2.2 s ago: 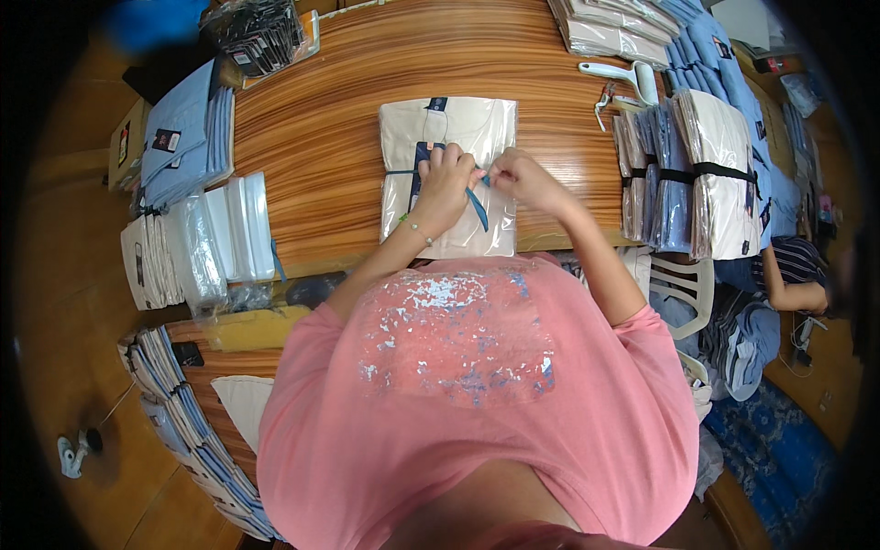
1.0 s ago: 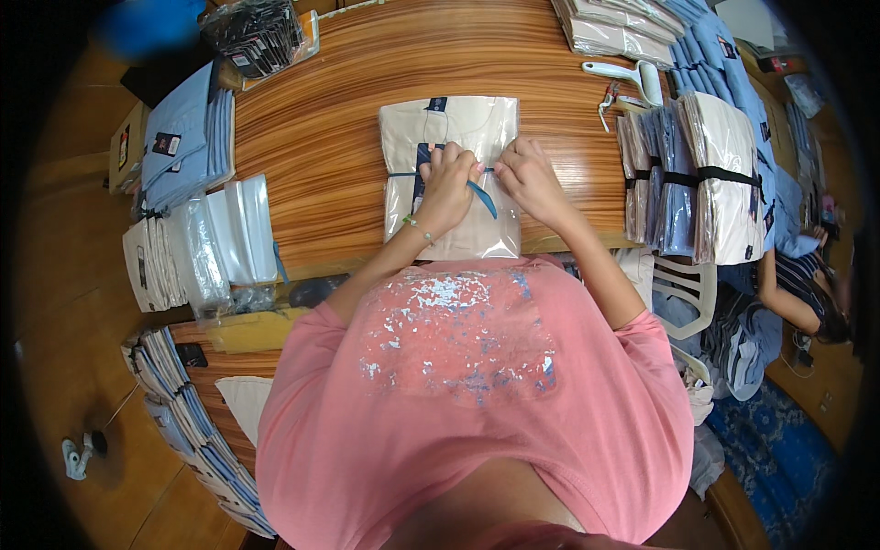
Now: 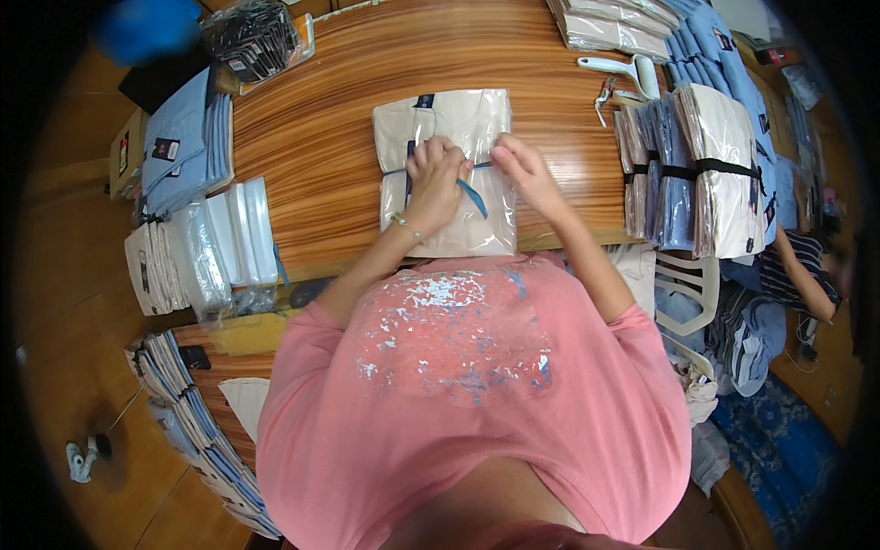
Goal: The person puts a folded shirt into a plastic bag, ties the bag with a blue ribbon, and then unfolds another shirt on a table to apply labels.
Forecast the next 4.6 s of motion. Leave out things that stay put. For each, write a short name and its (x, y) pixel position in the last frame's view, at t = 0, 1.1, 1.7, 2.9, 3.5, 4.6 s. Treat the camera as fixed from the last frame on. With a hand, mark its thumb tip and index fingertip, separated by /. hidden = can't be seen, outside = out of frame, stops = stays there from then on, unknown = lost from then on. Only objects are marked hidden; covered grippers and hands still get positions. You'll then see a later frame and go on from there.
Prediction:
blue ribbon: (473, 166) (490, 171) (508, 172) (491, 170) (496, 188) (496, 174)
left hand: (466, 161)/(458, 158) (493, 174)/(489, 159) (508, 176)/(508, 171) (491, 164)/(493, 164) (500, 177)/(509, 177) (497, 163)/(495, 160)
right hand: (498, 150)/(502, 165) (499, 171)/(502, 176) (501, 172)/(499, 169) (508, 202)/(511, 204) (498, 167)/(487, 156) (502, 159)/(499, 153)

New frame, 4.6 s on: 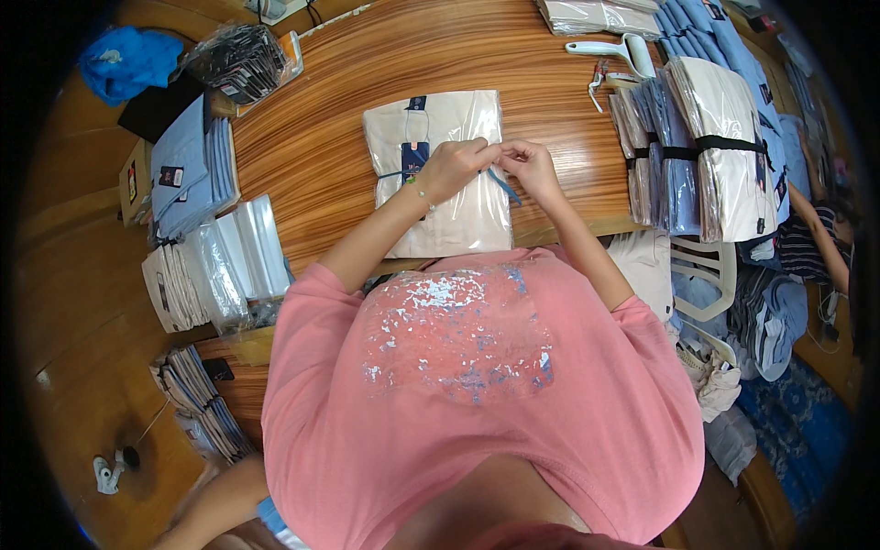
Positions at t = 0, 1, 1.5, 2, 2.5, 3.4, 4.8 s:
stack of bagged cream shirts: (439, 173) (446, 175) (443, 167) (452, 135) (476, 205) (501, 347) hidden
blue ribbon: (492, 172) (484, 167) (459, 159) (467, 179) (491, 199) (501, 339) hidden
left hand: (490, 161)/(488, 158) (488, 197)/(484, 154) (380, 143)/(386, 142) (413, 190)/(392, 165) (427, 224)/(418, 215) (483, 368)/(477, 366) (527, 342)/(511, 336)
right hand: (498, 156)/(494, 150) (511, 169)/(507, 163) (486, 143)/(484, 142) (513, 161)/(521, 103) (507, 175)/(503, 161) (516, 314)/(513, 320) (528, 301)/(524, 297)

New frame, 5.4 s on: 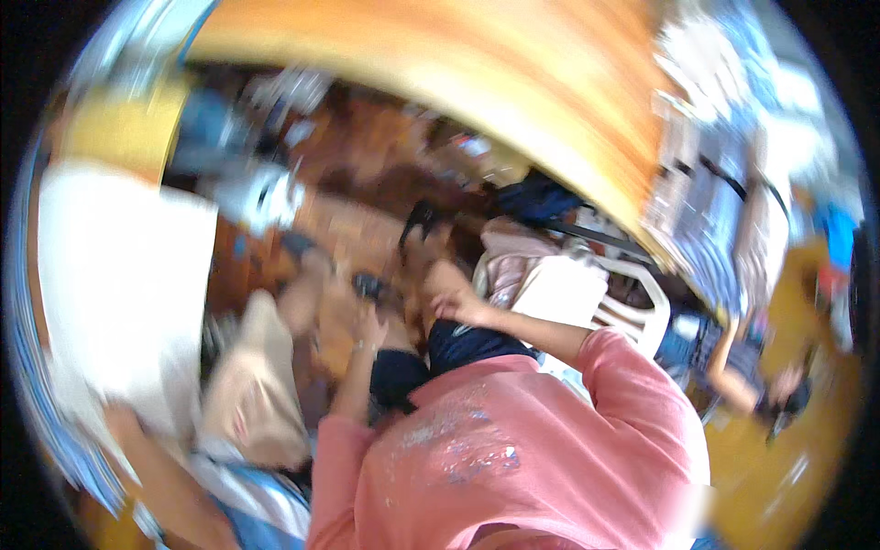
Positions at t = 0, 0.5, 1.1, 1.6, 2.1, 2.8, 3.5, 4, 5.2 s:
cream collared shirt: (564, 296) (564, 296) (564, 296) (564, 296) (554, 309) (672, 387) (624, 360) (613, 351) (611, 376)
left hand: (389, 320)/(375, 303) (588, 258)/(571, 261) (781, 240)/(758, 252) (665, 420)/(641, 426) (547, 349)/(553, 349) (714, 398)/(719, 393) (659, 358)/(663, 350) (624, 357)/(627, 348) (608, 269)/(608, 269)

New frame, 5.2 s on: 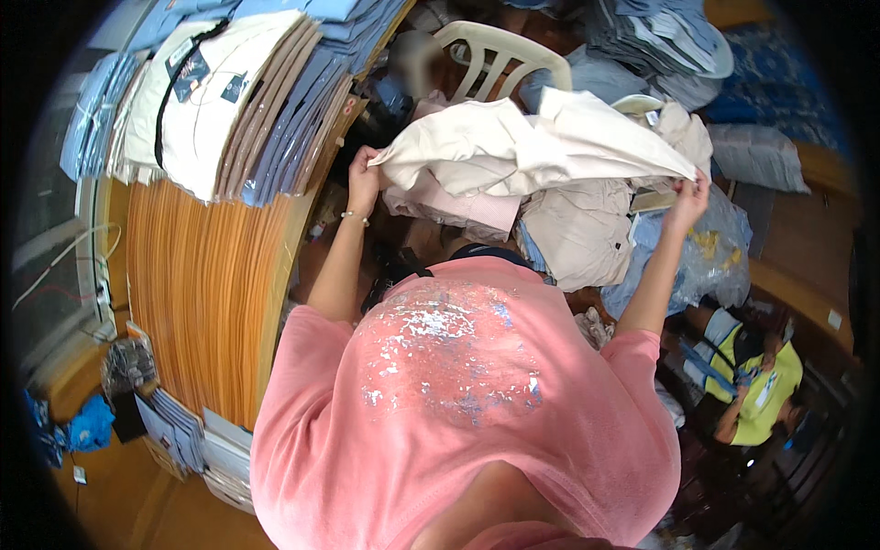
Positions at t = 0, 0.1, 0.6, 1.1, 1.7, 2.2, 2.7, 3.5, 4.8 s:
cream collared shirt: (523, 148) (545, 168) (639, 151) (468, 210) (480, 202) (242, 320) (231, 414) (59, 329) (206, 319)
left hand: (386, 157)/(386, 157) (395, 157)/(398, 155) outside (371, 215)/(375, 212) (261, 179)/(257, 174) (114, 392)/(94, 371) (203, 465)/(197, 459) (61, 416)/(57, 409) (221, 385)/(207, 373)
right hand: (683, 172)/(687, 163) (713, 190)/(717, 184) (818, 268)/(822, 259) (565, 285)/(569, 283) (705, 188)/(710, 171) outside (128, 159)/(121, 156) unknown

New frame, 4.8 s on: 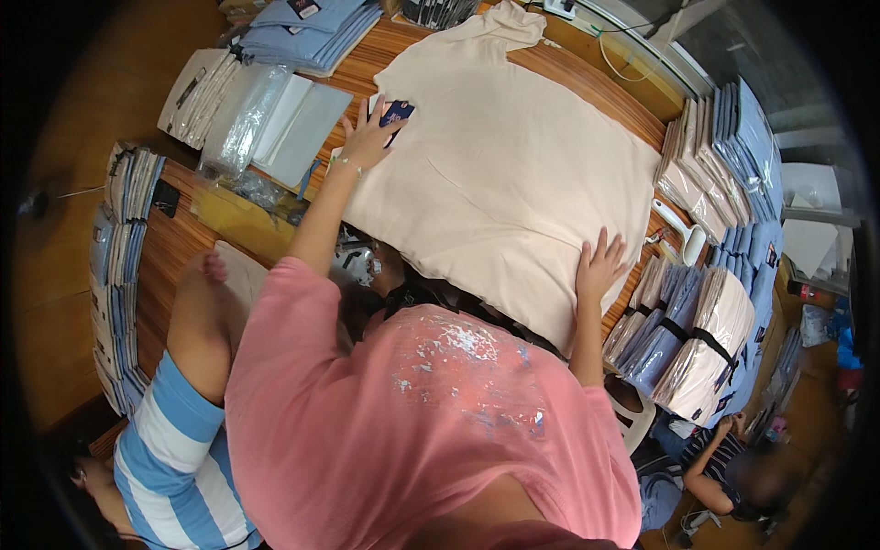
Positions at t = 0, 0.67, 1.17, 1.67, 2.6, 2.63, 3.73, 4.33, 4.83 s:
cream collared shirt: (502, 179) (488, 188) (487, 189) (493, 189) (493, 198) (495, 195) (487, 178) stops
left hand: (384, 138)/(403, 121) (361, 155)/(347, 135) (370, 162)/(374, 155) (392, 134)/(373, 129) (420, 89)/(414, 67) (425, 85)/(419, 63) (280, 125)/(277, 113) (281, 133)/(279, 122) (268, 129)/(272, 127)
right hand: (586, 242)/(606, 226) (599, 219)/(617, 206) unknown

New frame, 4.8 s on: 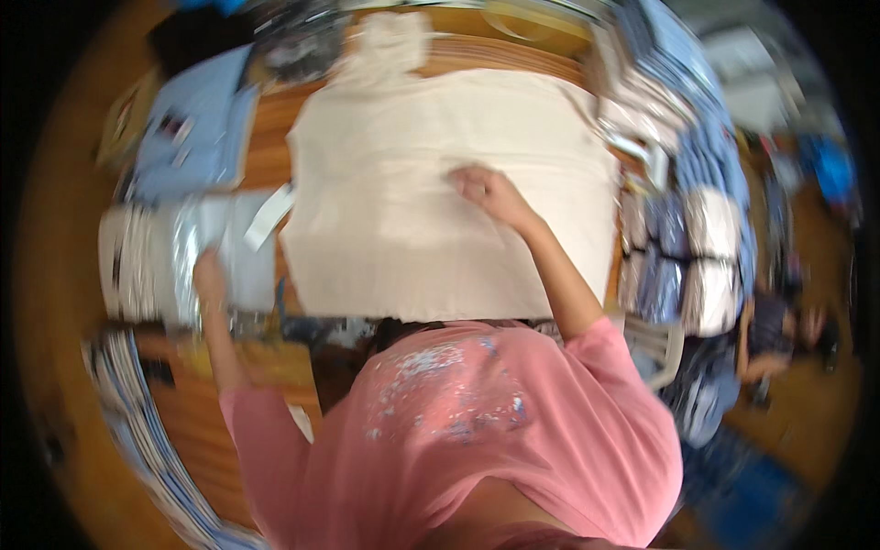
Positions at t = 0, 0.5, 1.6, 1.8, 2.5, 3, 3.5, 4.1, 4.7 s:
cream collared shirt: (447, 195) (447, 195) (440, 184) (430, 183) (426, 183) (419, 183) (439, 182) stops
small thread snips: hidden (621, 173) (311, 151) (298, 157) (298, 160) (309, 155) (334, 159) (309, 177) (308, 181)
left hand: (211, 255)/(213, 250) (216, 214)/(211, 208) (285, 151)/(288, 154) (282, 154)/(285, 159) (282, 158)/(282, 162) (288, 214)/(288, 217) (303, 186)/(294, 183) (297, 186)/(293, 185) (290, 188)/(287, 187)
right hand: (469, 188)/(463, 173) (620, 167)/(624, 168) (321, 161)/(328, 148) (306, 166)/(311, 152) (306, 169)/(312, 153) (314, 160)/(322, 150) (338, 167)/(344, 156) (317, 184)/(323, 172) (318, 188)/(322, 174)

